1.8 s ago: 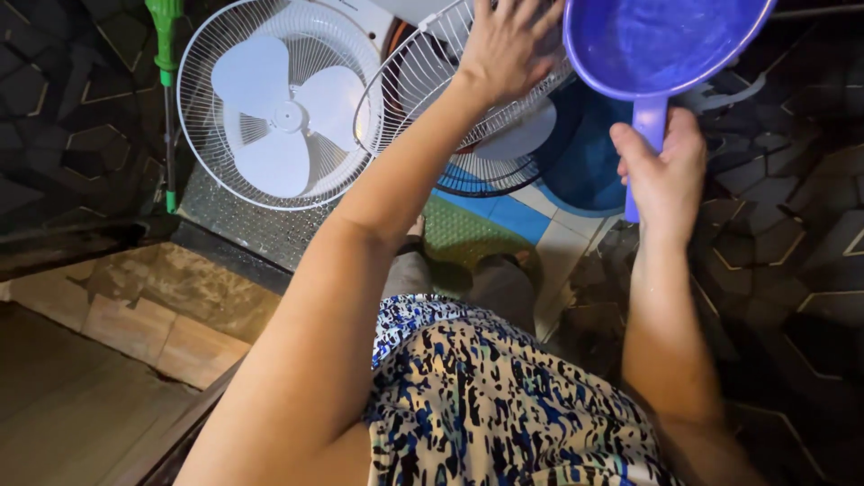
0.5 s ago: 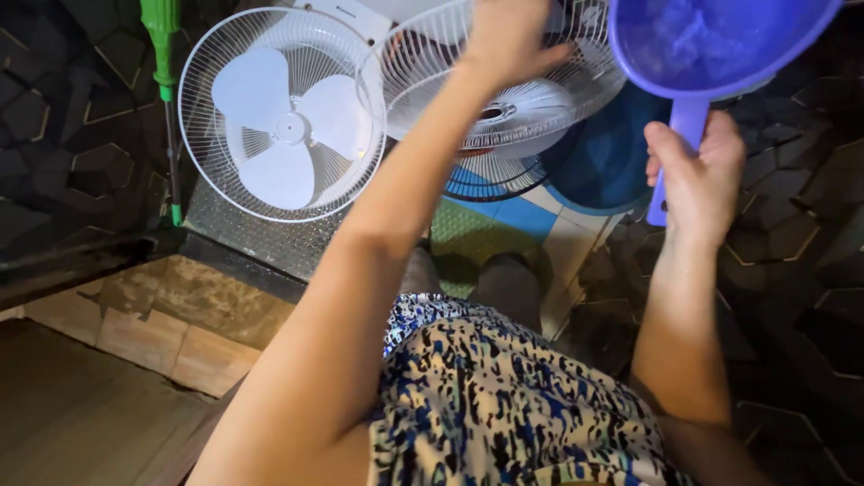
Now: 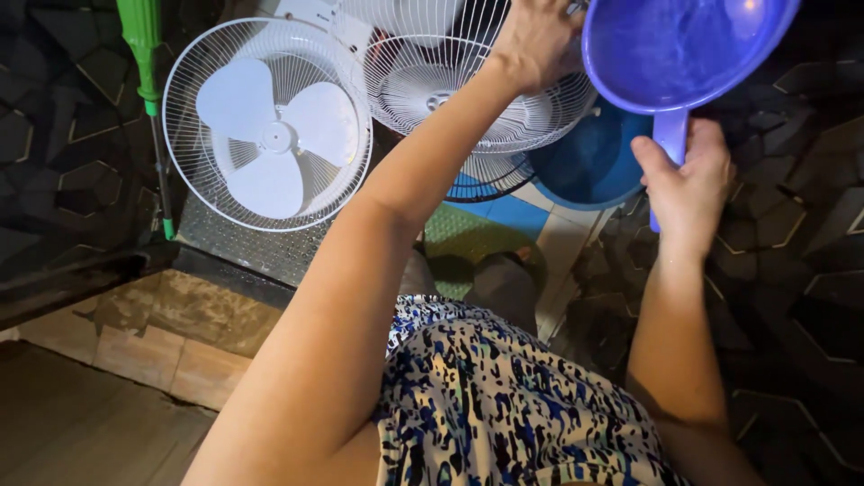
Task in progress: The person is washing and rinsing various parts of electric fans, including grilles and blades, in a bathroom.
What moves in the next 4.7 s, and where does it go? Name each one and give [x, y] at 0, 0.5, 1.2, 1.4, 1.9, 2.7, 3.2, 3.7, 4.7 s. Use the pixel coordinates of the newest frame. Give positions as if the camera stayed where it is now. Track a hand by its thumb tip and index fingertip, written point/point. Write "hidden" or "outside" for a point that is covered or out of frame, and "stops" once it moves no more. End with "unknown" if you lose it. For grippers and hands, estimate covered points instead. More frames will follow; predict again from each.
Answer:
purple plastic water dipper: [682, 40] [711, 44] [655, 1] outside outside outside outside outside outside
white wire fan grille: [475, 74] [509, 74] [472, 82] [470, 79] [483, 86] [475, 89] [471, 92] [482, 88] [479, 87]
left hand: [589, 60]/[586, 13] [515, 6]/[492, 16] [467, 17]/outside [456, 40]/outside [541, 54]/outside outside outside outside outside
right hand: [640, 137]/[667, 129] [665, 134]/[693, 126] [617, 129]/[646, 116] [614, 119]/[648, 99] [687, 33]/[647, 61] outside/[557, 15] outside [554, 96]/[580, 57] [566, 32]/[563, 40]

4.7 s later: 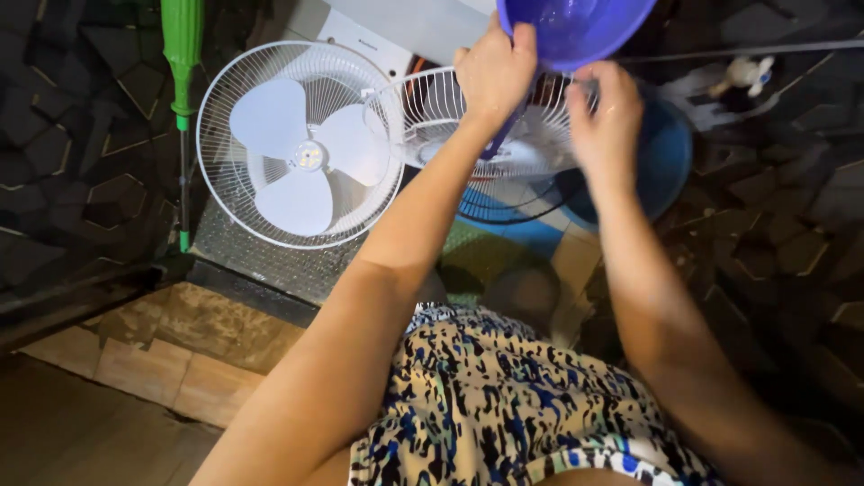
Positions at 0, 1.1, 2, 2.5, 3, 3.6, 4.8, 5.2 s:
purple plastic water dipper: [574, 20] [544, 28] [576, 20] [623, 41] [676, 58] [696, 78] [629, 215] [642, 180]
white wire fan grille: [497, 128] [523, 128] [536, 125] [546, 135] [549, 134] [525, 131] [551, 174] [546, 198]
left hand: [518, 26]/[509, 19] [507, 46]/[503, 63] [521, 47]/[515, 53] [580, 74]/[530, 43] [586, 113]/[593, 76] [581, 96]/[573, 83] [593, 191]/[576, 175] [604, 255]/[608, 234]
right hand: [578, 79]/[575, 86] [627, 33]/[621, 29] [622, 110]/[647, 91] [603, 88]/[602, 80] [673, 100]/[709, 89] [698, 115]/[733, 94] [615, 230]/[620, 227] [672, 195]/[646, 194]

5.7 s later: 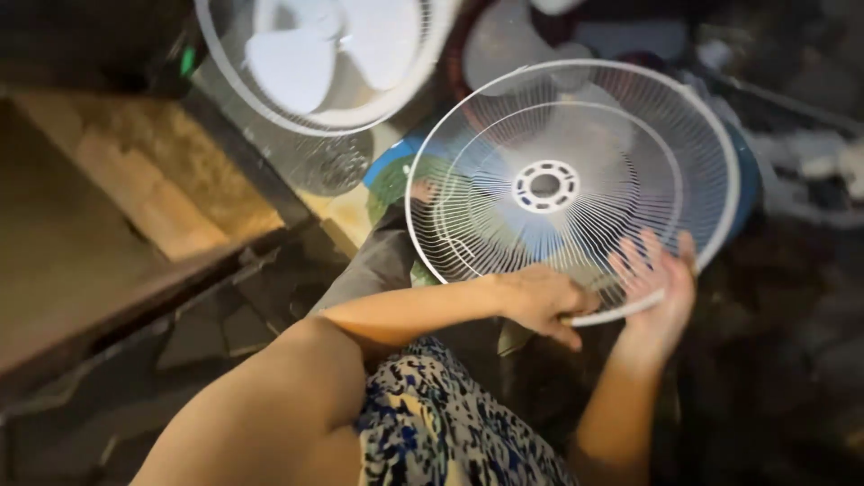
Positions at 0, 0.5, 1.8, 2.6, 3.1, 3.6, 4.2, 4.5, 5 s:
white wire fan grille: [556, 186] [464, 75] [390, 31] [419, 33] [383, 58] [318, 3] stops
white three-blade fan propeller: [324, 20] [324, 20] [247, 33] [225, 30] [337, 57] [323, 1] stops
left hand: [576, 334]/[590, 307] [366, 97]/[354, 82] [251, 80]/[253, 78] [208, 95]/[216, 90] [283, 119]/[293, 117] [361, 136]/[368, 136] [510, 157]/[514, 154] [551, 156]/[552, 152] [636, 173]/[634, 170]
right hand: [670, 256]/[686, 234] [500, 122]/[563, 86] [437, 37]/outside [458, 22]/outside [435, 64]/[451, 48] [486, 130]/[492, 120] [600, 171]/[611, 179] [625, 169]/[654, 170] [675, 197]/[681, 194]

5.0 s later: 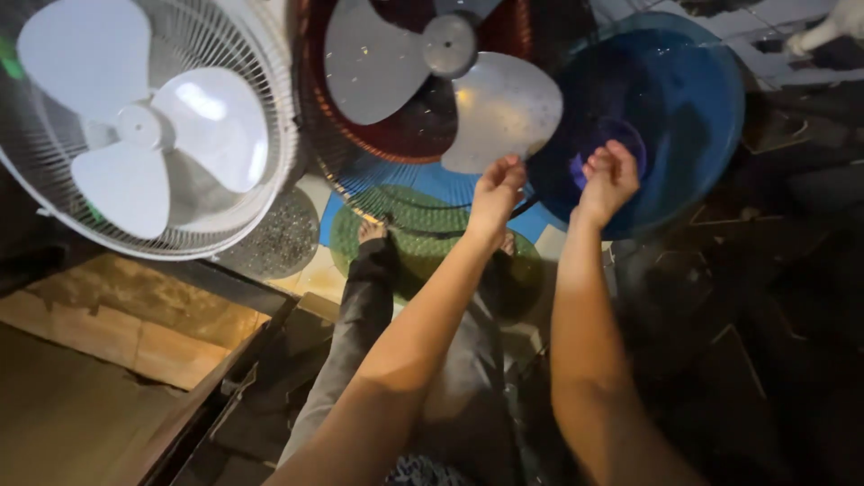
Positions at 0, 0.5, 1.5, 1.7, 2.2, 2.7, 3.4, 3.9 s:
purple plastic water dipper: [610, 151] [595, 171] [419, 132] [384, 85] [402, 138] [427, 228] [490, 144] [528, 126]
gray three-blade fan propeller: [448, 46] [448, 46] [448, 46] [448, 46] [448, 46] [448, 46] [372, 54] [337, 81]
left hand: [520, 169]/[521, 161] [509, 192]/[512, 182] [392, 212]/[396, 203] [330, 183]/[274, 147] [355, 193]/[353, 171] [369, 189]/[375, 180] [415, 145]/[375, 132] [386, 132]/[346, 127]
right hand: [600, 152]/[608, 143] [591, 188]/[587, 189] [466, 203]/[458, 197] [419, 124]/[393, 109] [376, 231]/[401, 192] [384, 203]/[379, 163] [463, 233]/[515, 184] [486, 230]/[552, 189]

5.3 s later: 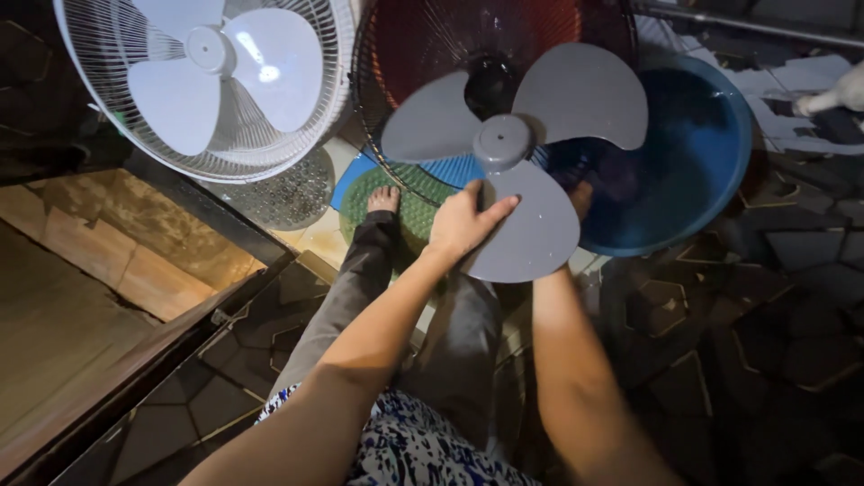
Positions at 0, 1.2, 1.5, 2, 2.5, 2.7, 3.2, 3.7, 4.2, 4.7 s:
purple plastic water dipper: [607, 175] [573, 140] stops
gray three-blade fan propeller: [502, 142] outside outside outside [56, 78] [104, 79] outside stops
black wire fan grille with solid hub: [493, 84] [453, 171] [384, 159] [365, 136] [460, 123] [380, 125] [336, 149] [356, 157] [363, 146] [289, 190]
left hand: [515, 201]/[480, 184] [310, 236]/[337, 212] [216, 195]/[219, 174] [212, 95]/[212, 109] [257, 77]/[253, 86] [288, 84]/[272, 86] [276, 144]/[293, 133] [347, 187]/[347, 186] [358, 182]/[346, 168] [317, 167]/[325, 176]
right hand: [586, 192]/[583, 184] [572, 241]/[606, 233] [514, 252]/[552, 234] [501, 213]/[538, 201] [605, 203]/[615, 195] [528, 211]/[561, 197] [459, 204]/[498, 175] [384, 268]/[406, 225] [384, 250]/[403, 209] [449, 238]/[469, 209]

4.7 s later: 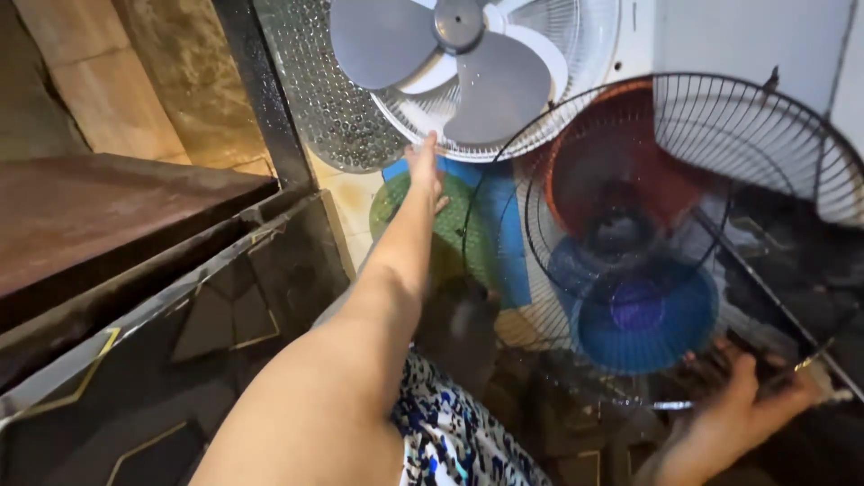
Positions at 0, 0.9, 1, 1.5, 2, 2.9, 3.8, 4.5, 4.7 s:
white wire fan grille: [483, 43] [447, 31] [445, 34] [483, 10] [502, 27] [499, 36] outside stops
white wire fan grille: [483, 49] [447, 36] [445, 39] [483, 16] [502, 33] [498, 40] outside stops
white three-blade fan propeller: [466, 47] [421, 30] [422, 30] outside [501, 20] [489, 33] outside stops
gray three-blade fan propeller: [458, 22] [411, 6] [412, 3] outside outside outside outside stops
black wire fan grille with solid hub: [628, 232] [632, 233] [623, 219] [544, 83] hidden hidden hidden hidden hidden
black wire fan grille with ring hub: [614, 203] [614, 203] [614, 203] [614, 203] [614, 203] [614, 203] [634, 226] [659, 227] [667, 245]
left hand: [435, 136]/[418, 142] [397, 145]/[377, 118] [395, 153]/[374, 123] [393, 162]/[372, 123] [415, 162]/[392, 128] [427, 137]/[408, 139] [518, 207]/[505, 175] [515, 220]/[511, 203] [505, 230]/[509, 234]
right hand: [743, 356]/[786, 355] [752, 332]/[804, 325] [723, 309]/[773, 299] [577, 162]/[596, 151] [558, 149]/[550, 142] [553, 172]/[552, 175] [616, 290]/[640, 292] [678, 318]/[695, 325] [675, 315]/[692, 328]

